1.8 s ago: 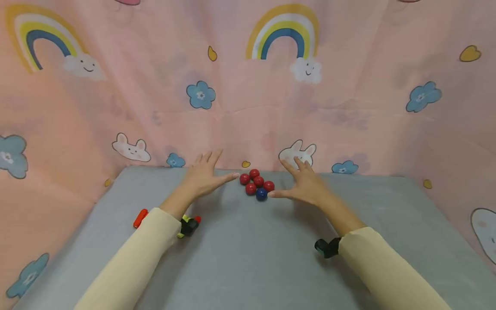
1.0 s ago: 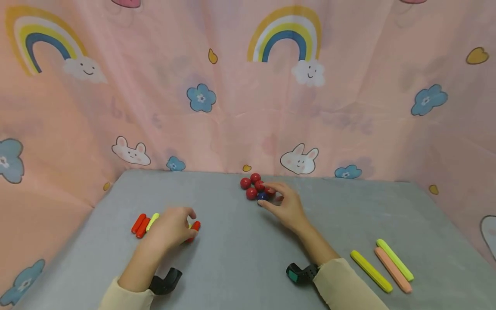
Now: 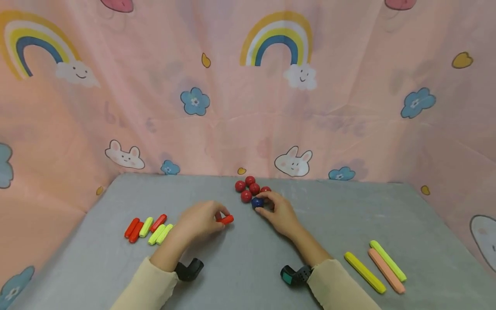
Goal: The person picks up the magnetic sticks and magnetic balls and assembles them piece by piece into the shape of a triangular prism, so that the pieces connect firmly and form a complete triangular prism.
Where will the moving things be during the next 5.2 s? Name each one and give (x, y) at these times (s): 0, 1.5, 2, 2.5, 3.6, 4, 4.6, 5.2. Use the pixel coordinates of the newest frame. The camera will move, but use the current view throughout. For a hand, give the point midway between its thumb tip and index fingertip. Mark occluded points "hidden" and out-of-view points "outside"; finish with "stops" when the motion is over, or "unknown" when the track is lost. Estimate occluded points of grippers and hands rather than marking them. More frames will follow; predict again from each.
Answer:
blue magnetic ball: (257, 203) (264, 198) (269, 199) (273, 201) (277, 197) (278, 198) (278, 198) hidden
short red magnetic stick: (226, 220) (251, 206) (255, 202) (257, 201) (261, 196) (261, 196) (262, 194) (261, 201)
left hand: (235, 222) (259, 207) (262, 202) (261, 199) (256, 193) (255, 185) (259, 188) (262, 192)
right hand: (263, 203) (270, 196) (270, 198) (270, 200) (273, 196) (273, 196) (274, 194) (266, 197)

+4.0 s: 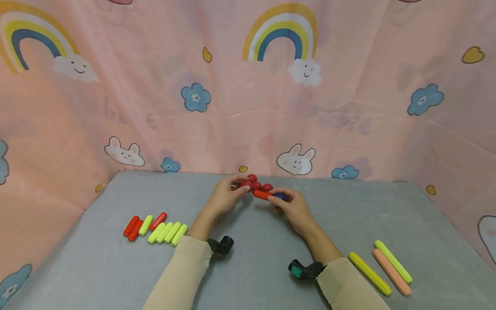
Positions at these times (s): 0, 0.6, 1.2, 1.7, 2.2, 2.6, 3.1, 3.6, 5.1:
blue magnetic ball: (280, 197) (281, 197) hidden hidden (280, 216) stops
short red magnetic stick: (263, 195) (264, 193) (264, 200) (265, 201) (271, 200) stops
red magnetic ball: (246, 186) (250, 187) (255, 193) (257, 193) (264, 190) stops
short neon yellow magnetic stick: (180, 234) (180, 234) (180, 234) (180, 234) (180, 234) (180, 234) (180, 234) (183, 233) (249, 192)
left hand: (257, 183) (261, 186) (264, 191) (265, 187) (262, 186) (223, 196) (197, 225) (194, 231) (262, 189)

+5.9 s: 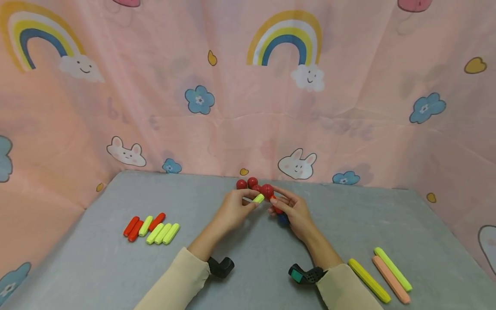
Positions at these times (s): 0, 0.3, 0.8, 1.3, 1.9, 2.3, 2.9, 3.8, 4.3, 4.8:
blue magnetic ball: (284, 220) (282, 223) (284, 224) (285, 225) (287, 224) (289, 219) (293, 217) (284, 221) (272, 233) (265, 236)
short red magnetic stick: (276, 206) (277, 210) (280, 211) (280, 212) (282, 209) (290, 205) (294, 203) (288, 206) (279, 220) (275, 224)
red magnetic ball: (267, 191) (270, 192) (273, 192) (274, 192) (276, 192) (291, 186) (299, 184) (295, 190) (287, 205) (284, 210)
red magnetic ball: hidden hidden (267, 192) (267, 192) (267, 192) (267, 192) (268, 189) (262, 192) (256, 200) (255, 203)
short neon yellow magnetic stick: (258, 200) (261, 200) (263, 202) (264, 203) (266, 202) (276, 191) (284, 187) (277, 191) (270, 204) (268, 207)
left hand: (267, 199) (269, 200) (272, 202) (272, 202) (271, 200) (255, 192) (277, 193) (272, 192) (266, 200) (262, 206)
right hand: (278, 193) (279, 193) (277, 192) (278, 193) (279, 193) (291, 185) (300, 184) (293, 186) (282, 203) (277, 207)

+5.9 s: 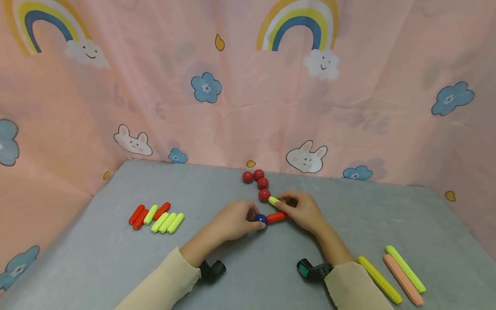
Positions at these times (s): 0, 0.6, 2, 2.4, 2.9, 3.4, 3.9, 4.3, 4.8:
short neon yellow magnetic stick: (176, 223) (176, 223) (232, 199) (249, 205) (259, 206) stops
left hand: (269, 221) (245, 212) (241, 192) (258, 198) (268, 199) (269, 205) stops

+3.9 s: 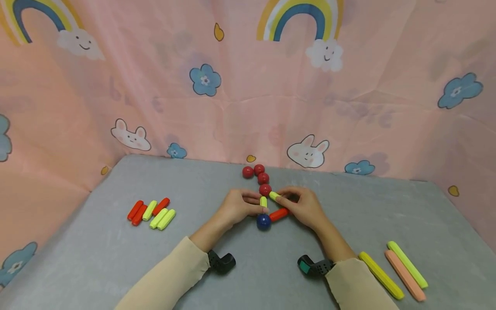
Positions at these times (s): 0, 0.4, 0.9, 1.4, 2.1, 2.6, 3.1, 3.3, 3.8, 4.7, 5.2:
blue magnetic ball: (263, 221) (263, 221) (258, 218) (253, 218) (250, 211) (243, 208) stops
short red magnetic stick: (279, 214) (279, 214) (275, 215) (270, 217) (267, 214) (261, 214) stops
red magnetic ball: hidden hidden (291, 214) (287, 217) (285, 216) (278, 218) stops
short neon yellow magnetic stick: (263, 204) (264, 203) (263, 202) (261, 203) (259, 201) (256, 199) stops
short neon yellow magnetic stick: (167, 220) (167, 220) (167, 220) (167, 220) (167, 220) (167, 220) (167, 220) (167, 220) (167, 220) (181, 210) (213, 198)
left hand: (272, 203) (271, 205) (269, 202) (270, 201) (268, 208) (260, 207) (256, 207) (248, 207) (182, 214) (194, 207) (221, 197)
right hand: (282, 196) (283, 197) (284, 197) (281, 200) (280, 197) (276, 203) stops

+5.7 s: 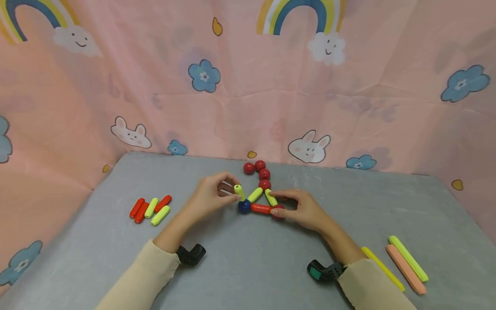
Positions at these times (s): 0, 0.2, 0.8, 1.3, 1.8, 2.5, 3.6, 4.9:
red magnetic ball: (264, 174) (264, 174) (264, 174) (264, 174) (264, 174) (255, 173) (251, 177) (245, 185)
left hand: (247, 191) (250, 193) (254, 197) (255, 199) (256, 202) (255, 200) (253, 193) (254, 200)
right hand: (277, 202) (277, 202) (277, 201) (276, 201) (280, 196) (267, 173) (255, 176) (270, 179)

